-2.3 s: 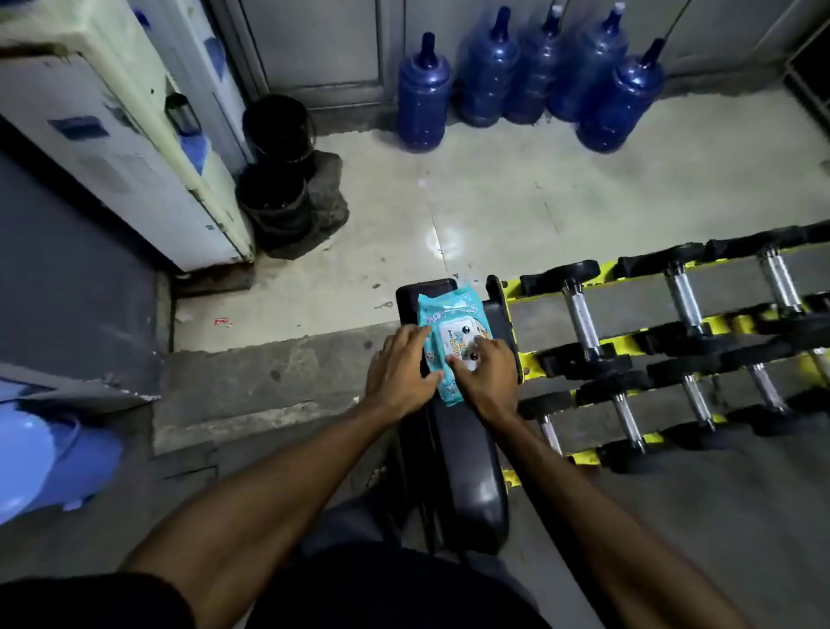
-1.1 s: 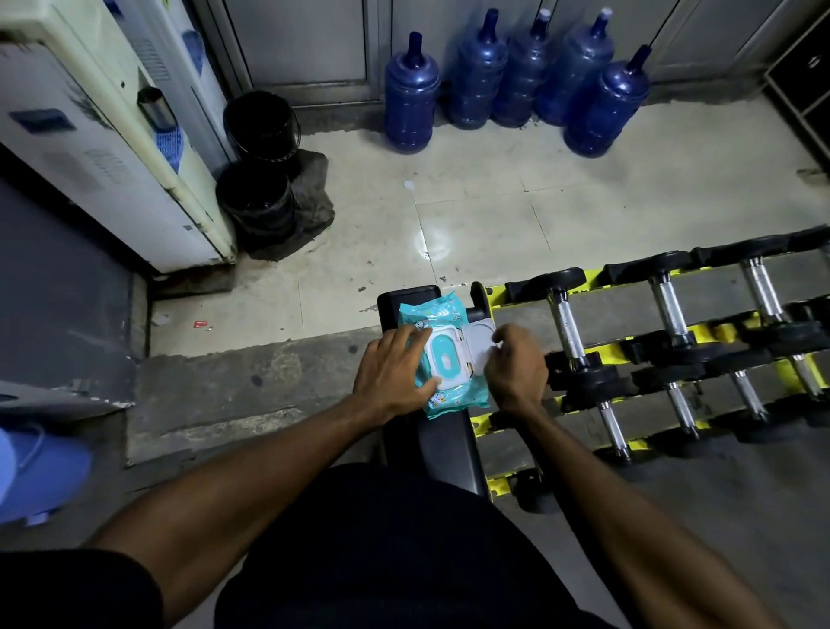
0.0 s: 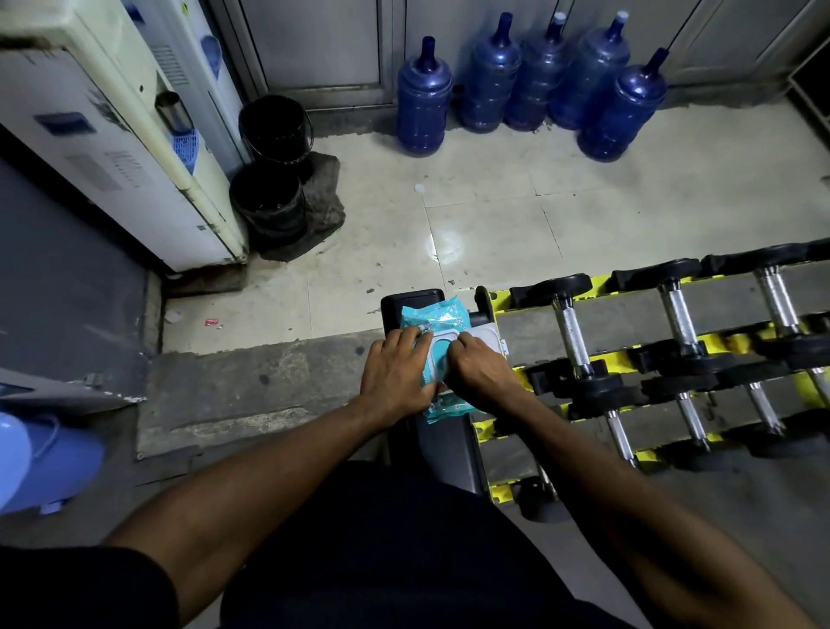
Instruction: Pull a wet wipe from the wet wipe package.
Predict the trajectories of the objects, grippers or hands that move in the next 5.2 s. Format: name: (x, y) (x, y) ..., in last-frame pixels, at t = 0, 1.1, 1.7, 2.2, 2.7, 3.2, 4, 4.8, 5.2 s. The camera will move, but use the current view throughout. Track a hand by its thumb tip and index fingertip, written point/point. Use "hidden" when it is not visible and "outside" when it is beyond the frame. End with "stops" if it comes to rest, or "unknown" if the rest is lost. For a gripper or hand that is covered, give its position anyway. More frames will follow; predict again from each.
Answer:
left hand: (436, 383)/(424, 334) (448, 390)/(427, 330) stops
right hand: (449, 368)/(457, 358) (458, 371)/(465, 366) (458, 375)/(457, 373) (463, 368)/(460, 363) (466, 357)/(464, 359) (469, 361)/(468, 360) (460, 368)/(453, 362) (457, 348)/(472, 376) (461, 350)/(470, 364)

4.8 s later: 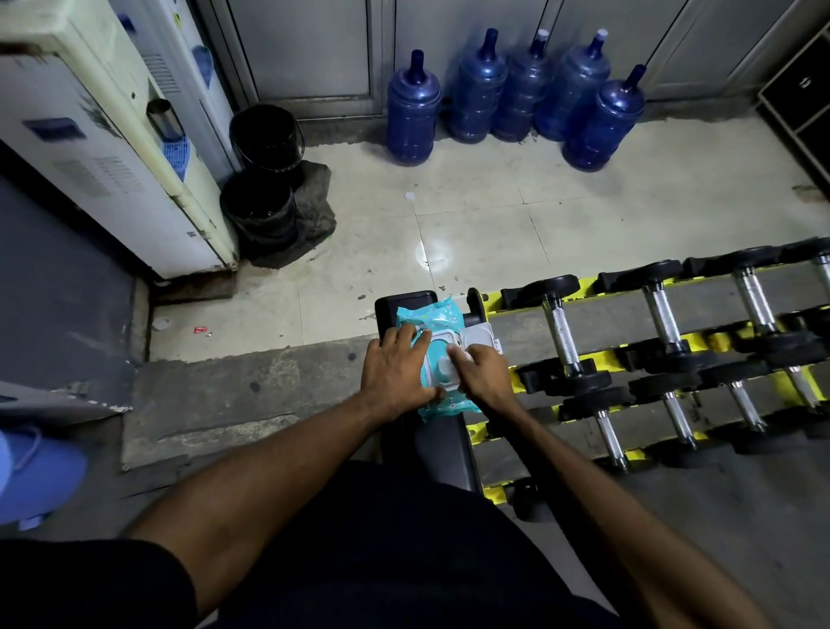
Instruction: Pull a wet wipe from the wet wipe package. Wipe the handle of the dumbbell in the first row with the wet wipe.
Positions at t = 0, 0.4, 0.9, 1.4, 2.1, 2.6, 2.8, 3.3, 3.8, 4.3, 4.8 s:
white wet wipe: (449, 366) (453, 358) (466, 352) (463, 369) (494, 395) (512, 443) (517, 462) (558, 574) outside (610, 482) (603, 357)
left hand: (444, 389)/(424, 326) (446, 387)/(424, 326) (448, 388)/(424, 327) (450, 387)/(424, 326) (484, 398)/(488, 381) (528, 470)/(511, 437) (525, 473)/(521, 462) (543, 577)/(552, 573) (565, 627)/(562, 612) (566, 498)/(566, 487) (594, 405)/(579, 371)
right hand: (451, 347)/(465, 374) (454, 349)/(464, 362) (491, 324)/(487, 342) (458, 389)/(466, 377) (490, 395)/(483, 388) (539, 401)/(487, 420) (540, 435)/(498, 460) (557, 563)/(560, 559) outside/(579, 621) (614, 489)/(621, 487) (607, 360)/(604, 352)

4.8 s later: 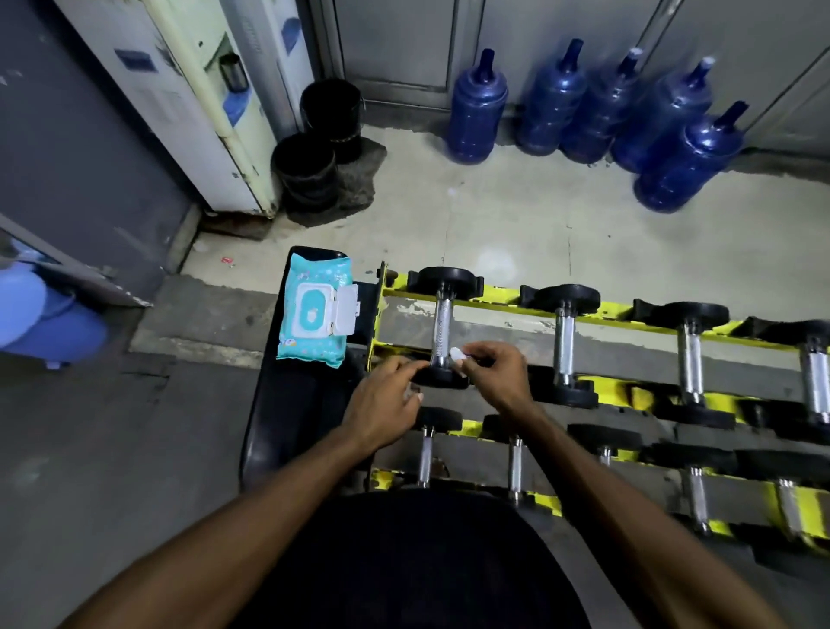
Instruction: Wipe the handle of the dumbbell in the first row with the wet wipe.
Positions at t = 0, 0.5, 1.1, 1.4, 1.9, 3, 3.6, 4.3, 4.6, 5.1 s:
white wet wipe: (458, 355) (445, 354) (446, 341) (440, 344) hidden (457, 357) (420, 347) (434, 343) (440, 341) (449, 338)
right hand: (459, 359)/(462, 351) (449, 362)/(454, 357) (448, 351)/(450, 344) (447, 343)/(445, 345) (428, 356)/(430, 357) (459, 364)/(455, 361) (424, 346)/(423, 344) (430, 351)/(425, 351) (448, 357)/(444, 356) (443, 340)/(452, 338)

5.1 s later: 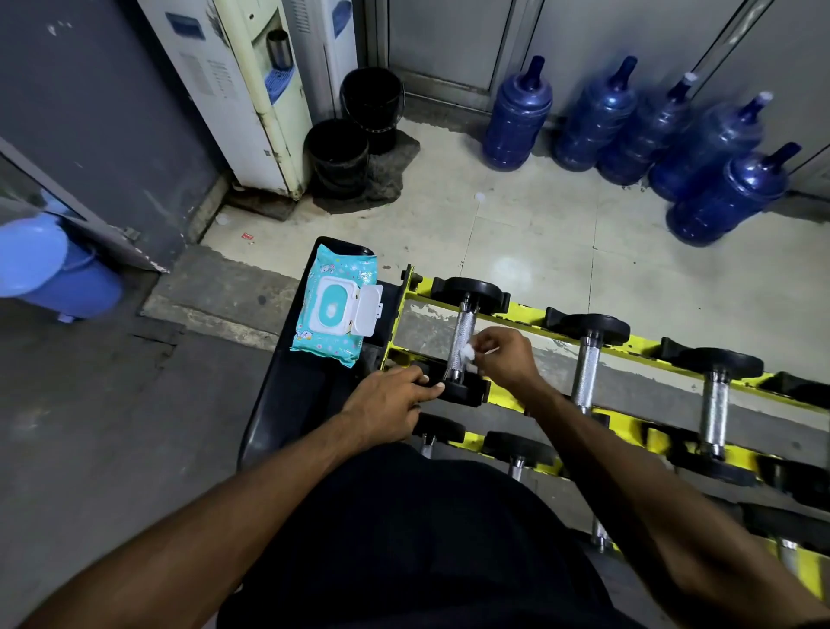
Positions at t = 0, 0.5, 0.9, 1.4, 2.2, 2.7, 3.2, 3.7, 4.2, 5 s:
white wet wipe: (468, 353) (471, 349) hidden hidden (471, 365) (475, 348) (474, 362) hidden hidden (472, 331)
left hand: (421, 403)/(445, 375) (423, 405)/(444, 374) (421, 411)/(444, 375) (415, 411)/(427, 396) (419, 405)/(444, 378) (422, 399)/(445, 374) (420, 401)/(444, 377) (418, 401)/(422, 396) (418, 399)/(435, 389) (420, 415)/(448, 384)
right hand: (462, 354)/(472, 353) (460, 346)/(462, 342) (458, 352)/(451, 344) (439, 361)/(441, 360) (473, 367)/(478, 359) (471, 353)/(469, 346) (460, 363)/(455, 363) (440, 359)/(446, 357) (442, 353)/(445, 354) (474, 336)/(467, 332)

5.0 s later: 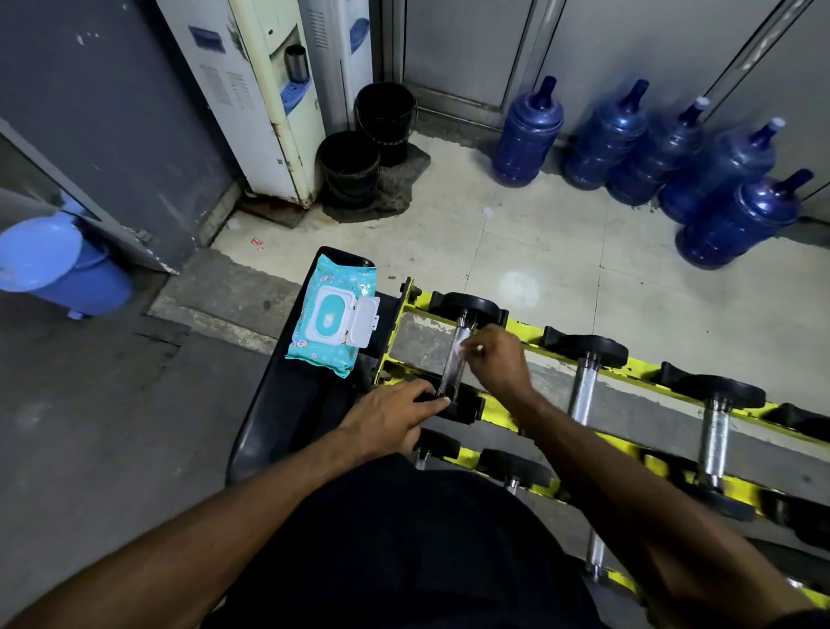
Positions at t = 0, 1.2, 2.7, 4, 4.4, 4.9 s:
right hand: (469, 352)/(463, 348) (454, 359)/(450, 357) (469, 337)/(457, 329) (473, 348)/(477, 348) (476, 354)/(475, 350) (460, 358)/(459, 354)

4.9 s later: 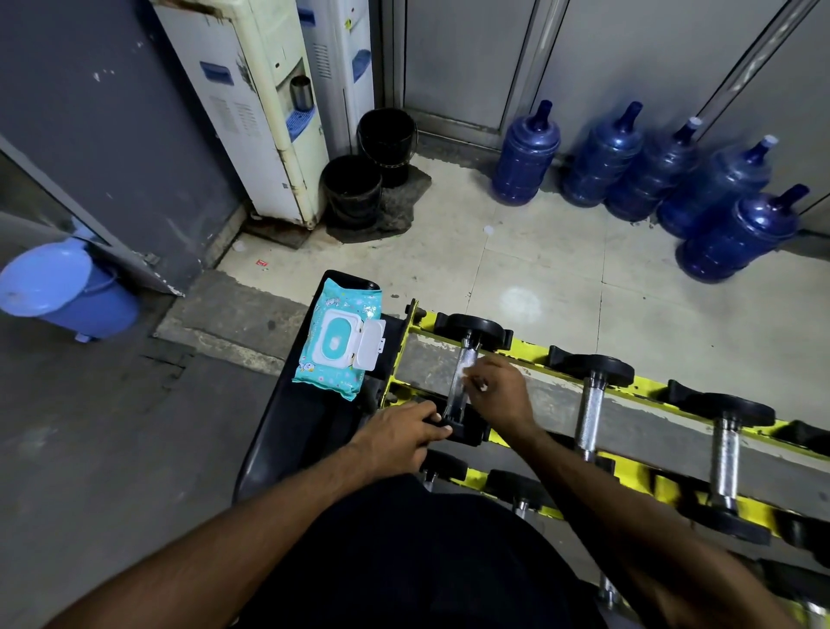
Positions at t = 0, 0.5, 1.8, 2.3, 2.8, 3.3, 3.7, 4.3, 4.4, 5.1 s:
white wet wipe: (467, 372) hidden (474, 363) (478, 369) (473, 365) (473, 370) (474, 375) (475, 382) (474, 382) (515, 423)
left hand: (423, 445)/(449, 425) (420, 452)/(438, 436) (428, 441)/(450, 426) (423, 445)/(448, 427) (425, 442)/(451, 423) (419, 444)/(444, 433) (416, 459)/(432, 442) (419, 451)/(447, 425) (420, 450)/(448, 424) (507, 437)/(510, 411)
right hand: (467, 379)/(465, 375) (442, 377)/(443, 368) (474, 368)/(472, 370) (477, 377)/(471, 370) (474, 372)/(468, 364) (458, 371)/(456, 368) (445, 388)/(450, 384) (473, 386)/(471, 375) (471, 389)/(467, 379) (518, 424)/(517, 412)

